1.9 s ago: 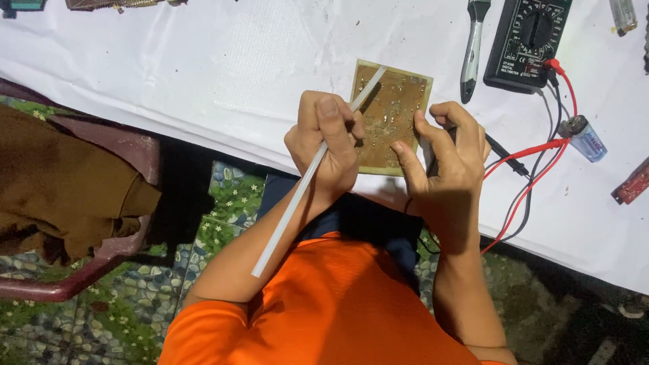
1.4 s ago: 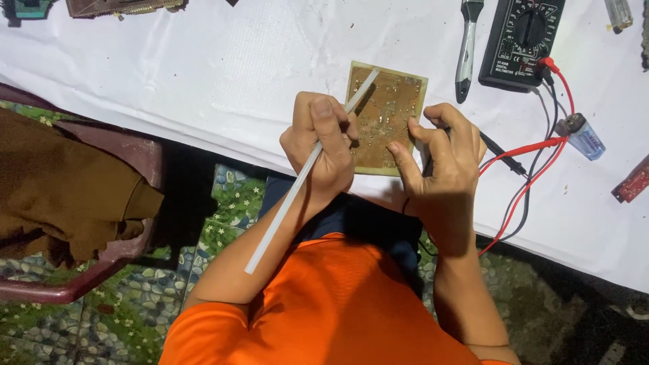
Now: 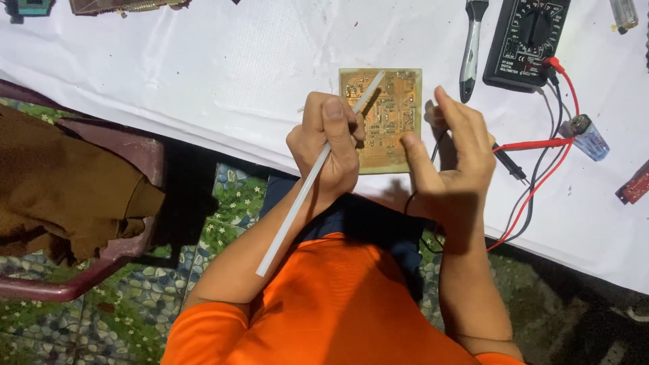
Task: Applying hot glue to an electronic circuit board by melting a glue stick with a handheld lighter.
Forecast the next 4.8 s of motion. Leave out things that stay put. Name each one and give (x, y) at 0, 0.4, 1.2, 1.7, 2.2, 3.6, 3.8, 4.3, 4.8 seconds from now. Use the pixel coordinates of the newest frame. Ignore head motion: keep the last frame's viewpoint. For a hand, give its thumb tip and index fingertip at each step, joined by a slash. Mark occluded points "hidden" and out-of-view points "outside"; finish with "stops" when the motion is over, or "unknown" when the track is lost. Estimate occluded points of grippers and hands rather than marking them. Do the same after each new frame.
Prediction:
translucent hot glue stick: (316, 167) (355, 184) (641, 165) outside outside hidden outside stops
square copper circuit board: (380, 121) (382, 116) (382, 116) (389, 123) (389, 125) (390, 116) (389, 114) (375, 109) (365, 64)
blue translucent lighter: (586, 138) (586, 138) (586, 138) (586, 138) (586, 138) (586, 138) (586, 138) (607, 142) (488, 81)
left hand: (331, 103)/(351, 118) (397, 149)/(380, 139) (380, 159)/(358, 139) (346, 113)/(333, 77) (346, 113)/(336, 83) (380, 106)/(343, 106) (384, 112)/(343, 122) (363, 116)/(346, 137) (332, 92)/(325, 99)
right hand: (408, 135)/(438, 92) (398, 144)/(391, 124) outside outside outside outside (627, 153)/outside (597, 138)/(616, 118) (474, 102)/(488, 55)

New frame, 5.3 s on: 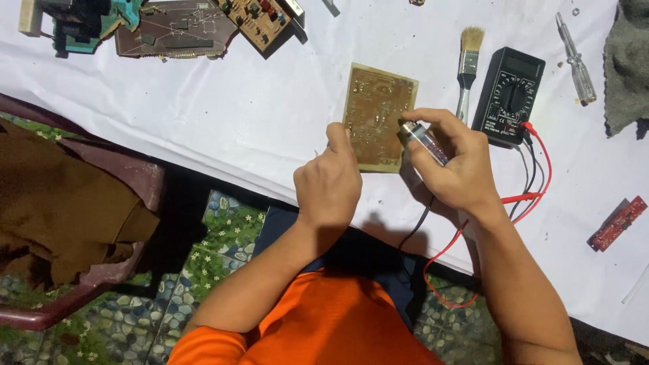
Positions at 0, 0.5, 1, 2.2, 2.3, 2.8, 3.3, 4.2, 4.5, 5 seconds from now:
blue translucent lighter: (426, 144) (439, 142) stops
right hand: (414, 143)/(405, 115) (431, 143)/(436, 122) (426, 146)/(435, 125) (429, 140)/(433, 122) stops

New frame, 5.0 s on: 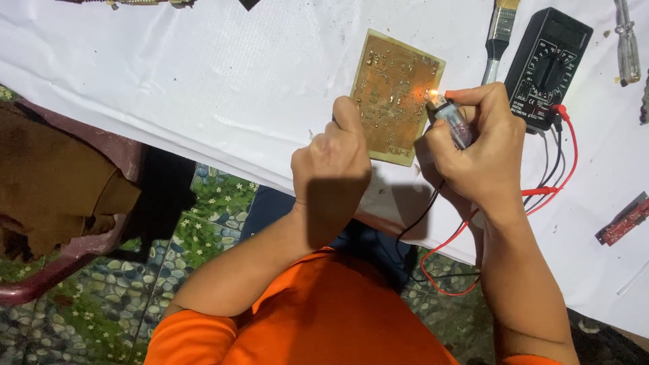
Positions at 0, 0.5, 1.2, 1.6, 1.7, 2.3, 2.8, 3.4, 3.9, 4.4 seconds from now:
blue translucent lighter: (452, 122) (452, 122) (454, 125) (499, 106) (487, 103) (444, 112) stops
left hand: (346, 117)/(346, 133) (346, 117)/(345, 134) (343, 118)/(346, 138) (339, 117)/(346, 141) (341, 114)/(345, 143) (333, 124)/(347, 144) (337, 114)/(346, 146) (337, 117)/(345, 147) stops
right hand: (443, 123)/(454, 100) (444, 124)/(453, 101) (443, 127)/(457, 102) (483, 105)/(514, 90) (477, 104)/(507, 92) (431, 129)/(452, 87) (411, 142)/(420, 131) (411, 140)/(418, 113) (412, 141)/(420, 128) (413, 143)/(414, 141)

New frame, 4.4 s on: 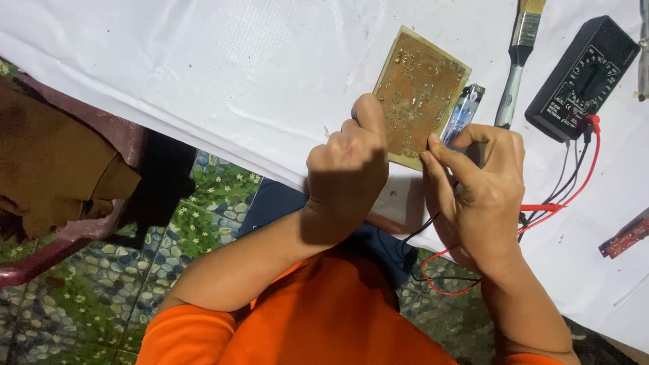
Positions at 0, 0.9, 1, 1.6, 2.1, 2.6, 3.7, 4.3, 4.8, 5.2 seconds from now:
square copper circuit board: (418, 97) (412, 100) (411, 100) (407, 104) (387, 113) stops
blue translucent lighter: (462, 116) (462, 116) (462, 116) (462, 116) (462, 116) (462, 116) (462, 116) (462, 116) (462, 123) (614, 185)
left hand: (353, 118)/(361, 147) (354, 116)/(359, 134) (352, 120)/(359, 130) (355, 136)/(359, 131) (351, 146)/(338, 137) (330, 192)/(325, 190) (312, 252)/(298, 259) (252, 174)/(252, 186) (240, 162)/(240, 164) (240, 172)/(241, 184)
right hand: (429, 147)/(431, 145) (487, 130)/(496, 138) (496, 128)/(502, 136) (519, 126)/(510, 132) (541, 132)/(513, 147) (542, 136)/(517, 149) (487, 220)/(477, 224) (471, 201)/(478, 202) (453, 150)/(473, 165) (615, 203)/(646, 209)

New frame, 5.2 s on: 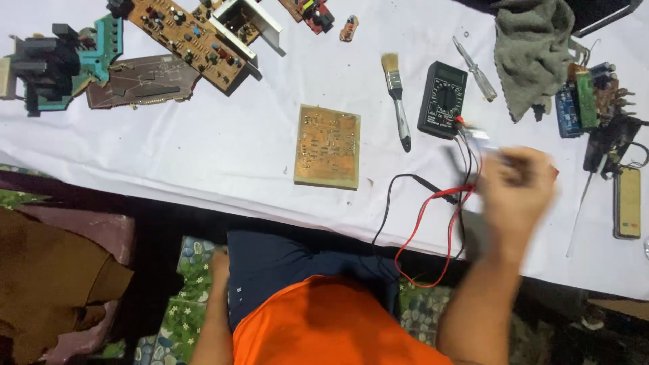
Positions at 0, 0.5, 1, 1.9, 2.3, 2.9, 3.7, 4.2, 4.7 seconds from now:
square copper circuit board: (328, 147) (328, 147) (328, 147) (328, 147) (326, 145) (602, 74) (621, 87) (635, 77) (585, 67)
blue translucent lighter: (487, 148) (583, 189) (581, 188) (576, 183) stops
left hand: (228, 244)/(230, 257) (239, 278)/(230, 274) (239, 277)/(239, 277) (243, 275)/(241, 278) (242, 275)/(242, 284) (241, 273)/(241, 278) (241, 282)/(240, 285) stops
right hand: (490, 157)/(504, 153) (599, 199)/(596, 198) (582, 213)/(592, 206) (439, 155)/(439, 158) (324, 187)/(338, 139) (631, 106)/(609, 121) (628, 112)/(600, 114) (620, 117)/(614, 120) (577, 123)/(576, 123)

